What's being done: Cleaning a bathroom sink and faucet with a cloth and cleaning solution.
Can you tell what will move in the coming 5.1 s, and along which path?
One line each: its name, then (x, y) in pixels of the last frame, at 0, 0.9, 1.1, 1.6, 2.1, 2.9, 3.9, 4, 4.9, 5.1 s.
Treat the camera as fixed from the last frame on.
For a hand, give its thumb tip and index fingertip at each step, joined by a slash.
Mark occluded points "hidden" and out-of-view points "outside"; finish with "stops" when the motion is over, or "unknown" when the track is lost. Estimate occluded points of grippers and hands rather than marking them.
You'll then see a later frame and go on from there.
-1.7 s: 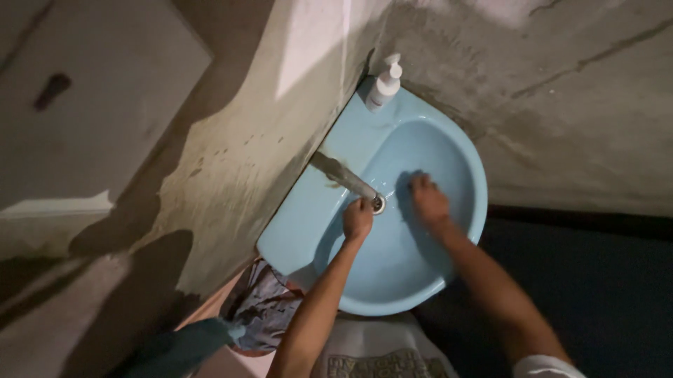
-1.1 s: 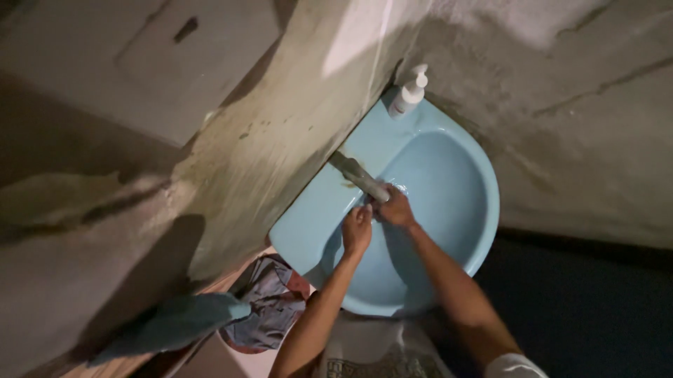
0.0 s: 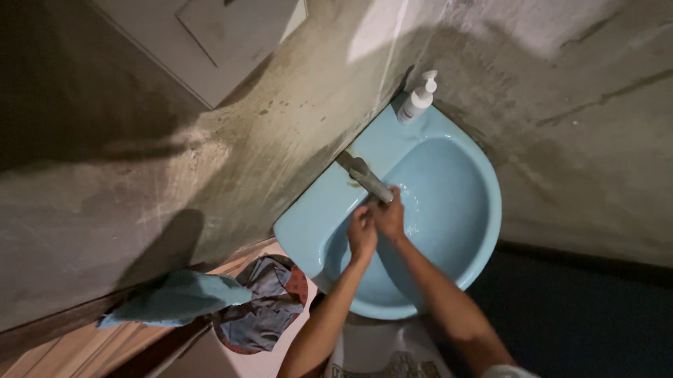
dark scouring pad: hidden (423, 208) (425, 210) (412, 206) (407, 203) (395, 211) (375, 170) (373, 176) (389, 177) (385, 170)
left hand: (373, 217)/(368, 206) (392, 206)/(391, 187) (396, 201)/(384, 171) (390, 226)/(387, 214) (389, 206)/(394, 208) (375, 206)/(375, 205) (378, 204)/(367, 179) (379, 206)/(370, 180) (384, 208)/(370, 179) (384, 210)/(372, 181)
right hand: (377, 198)/(391, 188) (420, 211)/(424, 198) (422, 217)/(425, 200) (413, 217)/(414, 200) (409, 213)/(411, 194) (400, 206)/(399, 197) (382, 189)/(375, 177) (384, 191)/(376, 181) (384, 177)/(383, 169) (378, 176)/(383, 168)

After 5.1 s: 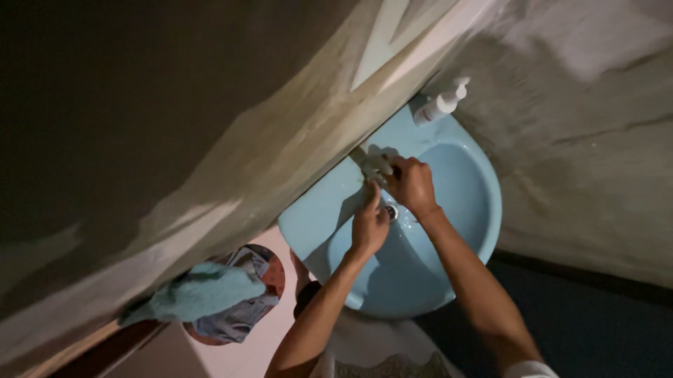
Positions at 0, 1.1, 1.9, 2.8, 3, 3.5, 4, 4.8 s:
dark scouring pad: (391, 170) (384, 177) (373, 182) (411, 179) (399, 213) (422, 213) (396, 208) (425, 179)
left hand: (384, 211)/(375, 180) (368, 209)/(360, 192) (370, 204)/(364, 194) (395, 217)/(384, 182) (388, 231)/(387, 201) (399, 208)/(399, 212) (380, 216)/(376, 215) (389, 217)/(387, 205)
right hand: (384, 176)/(390, 168) (390, 199)/(378, 184) (377, 196)/(367, 181) (417, 183)/(417, 177) (395, 209)/(396, 198) (422, 214)/(426, 205) (392, 217)/(391, 211) (424, 184)/(429, 174)

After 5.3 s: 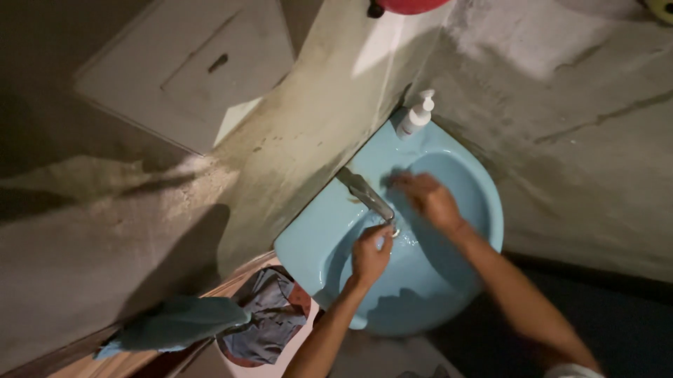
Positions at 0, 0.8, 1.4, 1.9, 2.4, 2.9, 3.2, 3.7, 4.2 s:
dark scouring pad: (397, 180) (400, 214) (394, 206) (404, 217) (396, 217) (397, 197) (393, 223) (388, 238) (398, 234)
left hand: (393, 235)/(392, 223) (390, 236)/(389, 211) (380, 220)/(379, 214) (393, 212)/(397, 215) (376, 219)/(376, 213) (377, 229)/(372, 218) (379, 213)/(384, 213) stops
right hand: (406, 196)/(390, 181) (401, 221)/(403, 210) (392, 219)/(390, 207) (392, 223)/(397, 211) (394, 220)/(397, 211) (392, 202)/(399, 197) (391, 226)/(395, 218) (385, 234)/(389, 225) (393, 233)/(400, 227)

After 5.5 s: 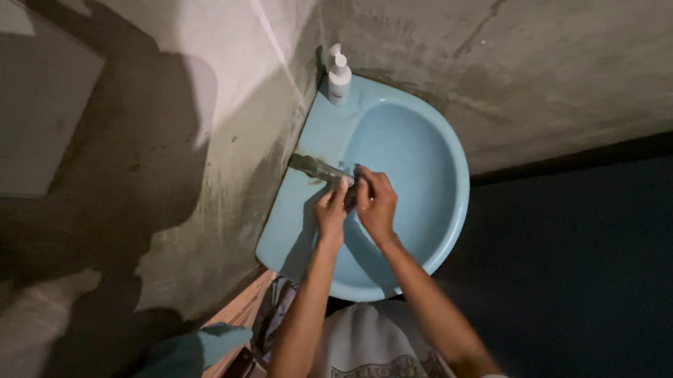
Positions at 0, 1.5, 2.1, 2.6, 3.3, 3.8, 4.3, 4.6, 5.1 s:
dark scouring pad: (359, 178) (364, 194) (354, 171) (342, 186) (388, 154) (376, 153) (394, 175) (410, 131) (387, 79)
left hand: (343, 183)/(350, 183) (346, 192)/(352, 188) (340, 211)/(335, 206) (332, 219)/(329, 215) (356, 193)/(355, 188) (358, 179)/(355, 183) (363, 186)/(363, 183) (368, 173)/(365, 173) (369, 173)/(373, 172)
right hand: (364, 181)/(363, 170) (357, 207)/(356, 182) (345, 184)/(349, 165) (331, 196)/(336, 187) (392, 166)/(380, 157) (372, 161)/(372, 151) (394, 184)/(388, 180) (403, 135)/(399, 121) (387, 87)/(379, 79)

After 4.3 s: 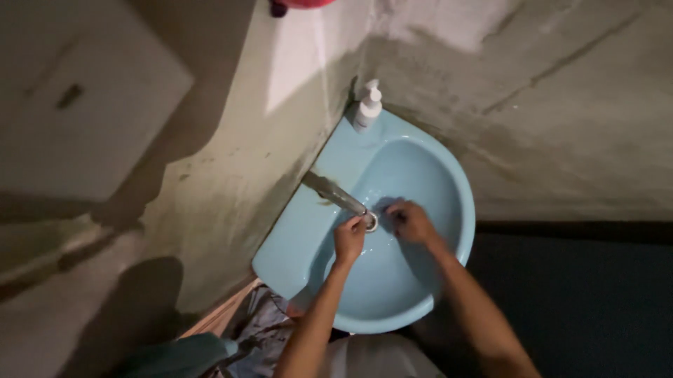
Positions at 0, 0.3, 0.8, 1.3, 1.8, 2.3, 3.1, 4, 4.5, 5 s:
dark scouring pad: (392, 212) (416, 175) (405, 124) (400, 113) (384, 134) stops
light blue cloth: (187, 355) (187, 355) (187, 355) (187, 355) (187, 355) (187, 355) (187, 355) outside (265, 311) (293, 302)
left hand: (366, 217)/(365, 214) (374, 206)/(370, 205) (375, 206)/(379, 206) (405, 158)/(402, 147) (360, 224)/(361, 220) (351, 269)/(349, 270) (288, 305)/(286, 293) outside/(210, 363) (272, 299)/(276, 281) (300, 283)/(290, 253)
right hand: (394, 221)/(389, 216) (414, 178)/(413, 164) (411, 132)/(405, 124) (412, 123)/(410, 106) (358, 222)/(353, 228) (328, 230)/(309, 215) (288, 275)/(288, 257) outside (294, 293)/(284, 276) (313, 296)/(302, 264)

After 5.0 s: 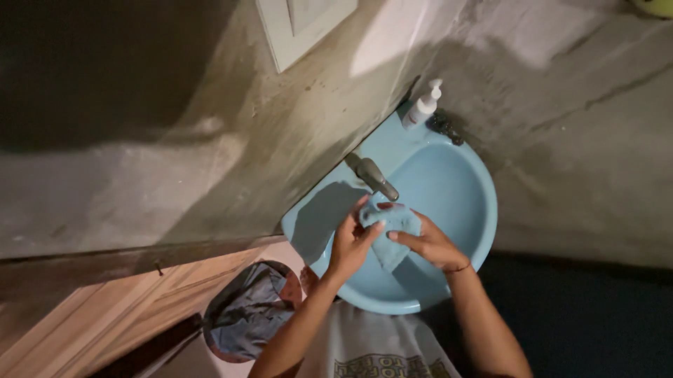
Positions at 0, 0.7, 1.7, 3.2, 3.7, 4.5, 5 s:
light blue cloth: (390, 228) (430, 143) (355, 168) (362, 176) (392, 192) (361, 158) (379, 175)
left hand: (380, 223)/(372, 197) (379, 179)/(375, 178) (350, 188)/(344, 167) (352, 195)/(336, 177) (368, 194)/(364, 175) (377, 178)/(365, 156) (386, 200)/(375, 171)
right hand: (391, 237)/(382, 210) (432, 156)/(441, 131) (382, 193)/(361, 164) (393, 201)/(369, 170) (427, 215)/(403, 195) (371, 178)/(366, 162) (381, 182)/(393, 143)

